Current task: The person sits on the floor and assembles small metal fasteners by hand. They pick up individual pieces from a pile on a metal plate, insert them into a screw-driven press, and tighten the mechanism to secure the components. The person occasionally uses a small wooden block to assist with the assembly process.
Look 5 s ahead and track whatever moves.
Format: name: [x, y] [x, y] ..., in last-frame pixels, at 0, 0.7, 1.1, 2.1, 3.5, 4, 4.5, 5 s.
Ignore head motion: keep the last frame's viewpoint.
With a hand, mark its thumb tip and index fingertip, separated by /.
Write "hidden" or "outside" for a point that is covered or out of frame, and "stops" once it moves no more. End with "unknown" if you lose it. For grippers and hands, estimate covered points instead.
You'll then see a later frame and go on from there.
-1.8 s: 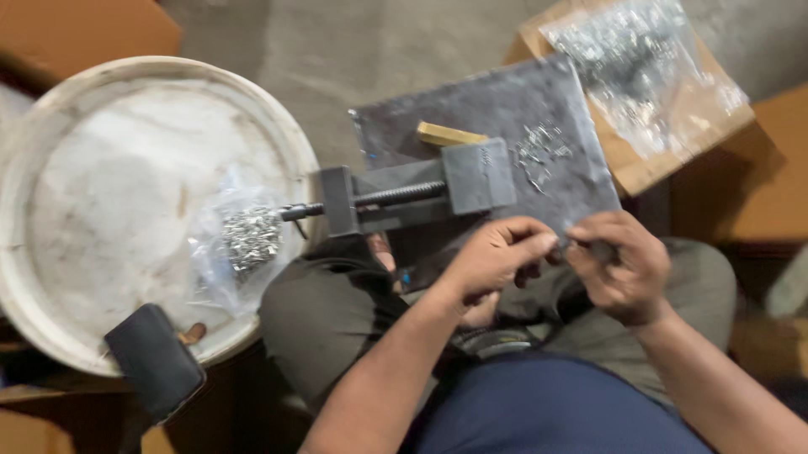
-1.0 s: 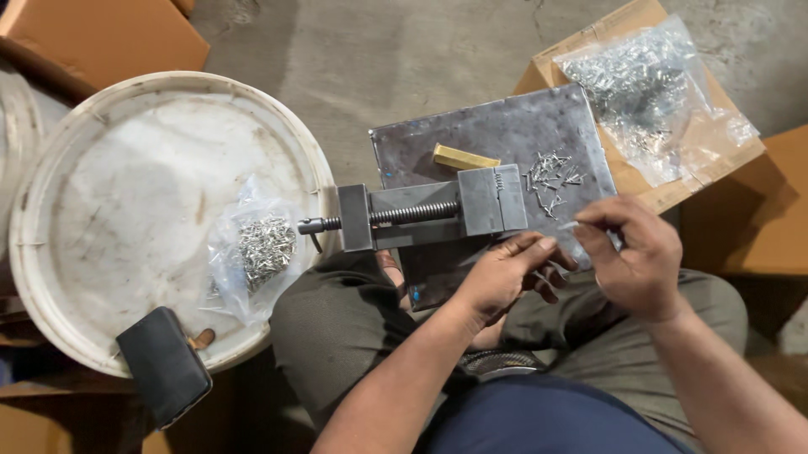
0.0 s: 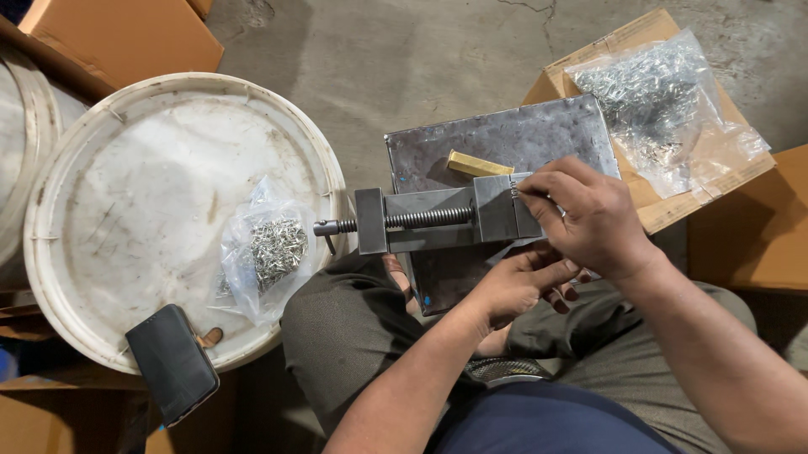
small metal pin: hidden [566, 229] [571, 241] [535, 204] hidden hidden hidden hidden
small metal pin: hidden hidden hidden hidden [568, 215] [562, 226] [555, 241] [565, 243]
left hand: [573, 262]/[583, 268] [582, 333]/[571, 333] [577, 291]/[575, 288] [574, 266]/[580, 276] [587, 336]/[578, 332] [586, 325]/[575, 328] [584, 344]/[571, 339] [584, 311]/[572, 318]
right hand: [525, 197]/[527, 186] [575, 232]/[579, 221] [583, 243]/[580, 241] [549, 211]/[552, 202] [587, 224]/[588, 214] [560, 239]/[569, 234] [550, 248]/[566, 234] [568, 246]/[580, 241]

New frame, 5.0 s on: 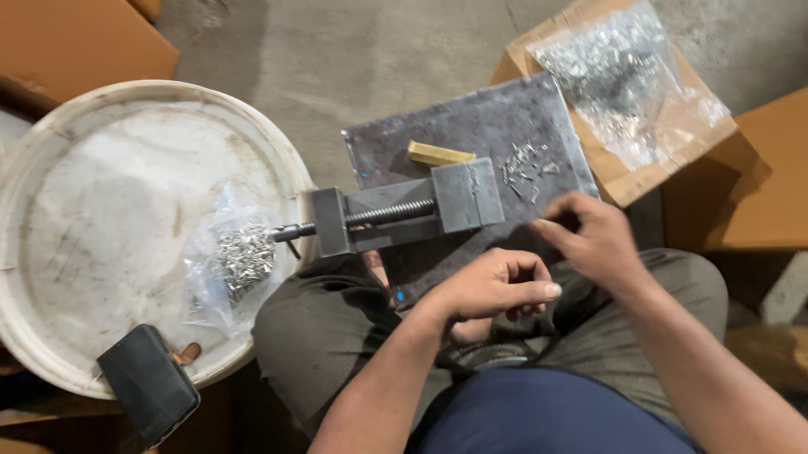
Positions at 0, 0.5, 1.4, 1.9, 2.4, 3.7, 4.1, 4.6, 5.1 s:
small metal pin: [535, 223] [540, 238] [487, 185] [485, 178] [484, 175] hidden hidden hidden hidden
left hand: [555, 290]/[545, 298] [530, 236]/[538, 256] [565, 267]/[561, 264] [564, 267]/[558, 262] [566, 268]/[560, 263] [563, 271]/[554, 273] [547, 266]/[540, 275] [530, 245]/[526, 248] [505, 242]/[503, 243]
right hand: [538, 226]/[550, 220] [549, 248]/[549, 239] [497, 190]/[500, 180] [495, 182]/[497, 172] [493, 178]/[497, 170] [547, 166]/[548, 155] [544, 189]/[548, 178] [521, 181]/[530, 174] [540, 161]/[539, 148]

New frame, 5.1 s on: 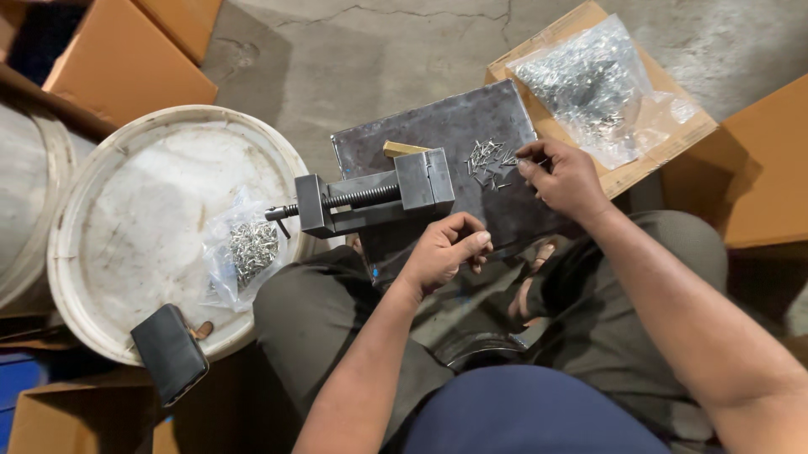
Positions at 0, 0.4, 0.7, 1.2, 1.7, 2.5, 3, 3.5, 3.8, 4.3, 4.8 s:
small metal pin: hidden hidden hidden [499, 192] [501, 192] [508, 239] [478, 188] [453, 176] [451, 179] hidden hidden
small metal pin: hidden hidden hidden hidden hidden [489, 192] hidden hidden hidden [495, 193] [506, 203]
left hand: [485, 236]/[485, 238] [491, 251]/[487, 253] [493, 259]/[491, 262] [513, 272]/[509, 273] [510, 263]/[512, 258] [502, 250]/[496, 251] [519, 257]/[511, 245] [518, 258]/[514, 248] [513, 256]/[511, 245] [512, 264]/[507, 255] [506, 259]/[503, 245]
right hand: [517, 164]/[516, 153] [511, 182]/[507, 171] [507, 206]/[506, 195] [505, 203]/[502, 184] [506, 194]/[512, 189] [519, 239]/[518, 232] [488, 195]/[489, 184] [460, 183]/[460, 172] [479, 168]/[478, 157] [505, 199]/[504, 191] [511, 206]/[513, 201]

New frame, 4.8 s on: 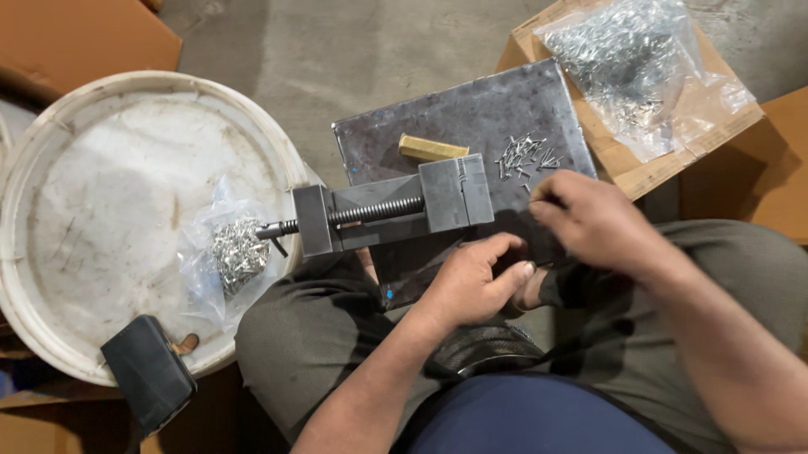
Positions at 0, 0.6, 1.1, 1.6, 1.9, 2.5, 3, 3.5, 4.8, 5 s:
small metal pin: [530, 202] [553, 241] [537, 250] [536, 235] [502, 178] [477, 164] hidden hidden hidden hidden
left hand: [530, 268]/[525, 249] [525, 267]/[521, 256] [531, 258]/[531, 234] [540, 242]/[540, 253] [551, 256]/[546, 247] [553, 261]/[546, 254] [546, 262]/[545, 253] [539, 264]/[532, 248] [540, 270]/[535, 266] [542, 269]/[537, 263]
right hand: [535, 204]/[537, 197] [564, 244]/[562, 228] [552, 246]/[547, 249] [549, 233]/[549, 227] [517, 183]/[521, 172] [492, 165]/[493, 155] [572, 178]/[573, 165] [549, 198]/[552, 186] [558, 195]/[558, 183] [555, 203]/[556, 191]

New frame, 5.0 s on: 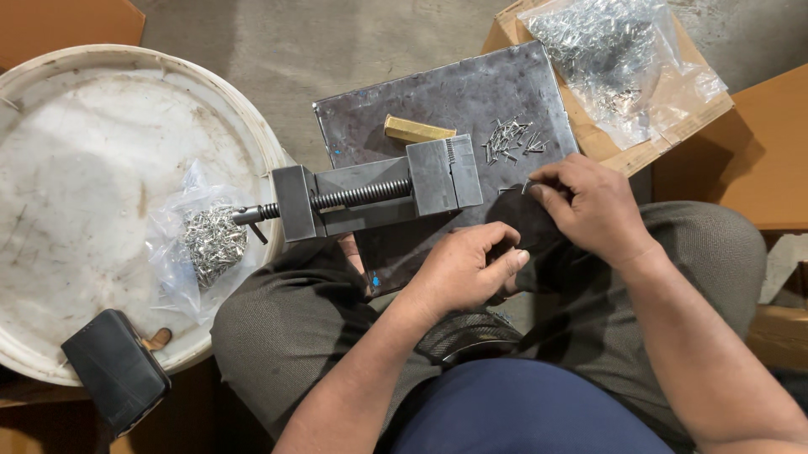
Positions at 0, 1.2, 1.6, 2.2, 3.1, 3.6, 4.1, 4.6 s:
small metal pin: [524, 188] [519, 215] [466, 151] [482, 163] [476, 148] [462, 134] [492, 148] [519, 211]
left hand: [525, 254]/[520, 248] [510, 222]/[517, 239] [529, 244]/[526, 244] [531, 242]/[526, 242] [537, 245]/[529, 244] [537, 245]/[529, 244] [534, 230]/[536, 238] [519, 226]/[526, 229]
right hand: [537, 189]/[538, 177] [533, 214]/[529, 205] [483, 157]/[483, 148] [500, 165]/[499, 168] [485, 150]/[487, 154] [478, 142]/[477, 127] [500, 152]/[504, 147] [533, 211]/[531, 202]

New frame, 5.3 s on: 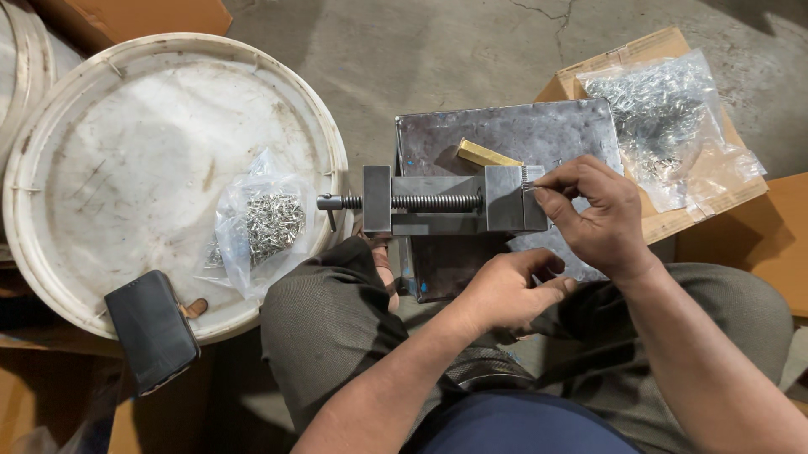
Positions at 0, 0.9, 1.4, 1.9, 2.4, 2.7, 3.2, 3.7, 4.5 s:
small metal pin: [557, 224] [557, 224] [545, 225] [556, 225] [578, 245] [561, 263] [557, 264] [559, 264] [530, 188]
left hand: [574, 284]/[563, 275] [560, 297]/[552, 295] [557, 297]/[552, 291] [556, 297]/[553, 287] [559, 277]/[553, 260] [561, 272]/[564, 268] [560, 282]/[559, 277] [558, 276]/[556, 282] [572, 286]/[566, 282]
right hand: [541, 193]/[542, 185] [572, 232]/[574, 220] [548, 231]/[553, 225] [563, 229]/[565, 216] [581, 246]/[578, 243] [570, 264]/[570, 258] [566, 263]/[566, 254] [568, 263]/[564, 258] [540, 196]/[546, 188]

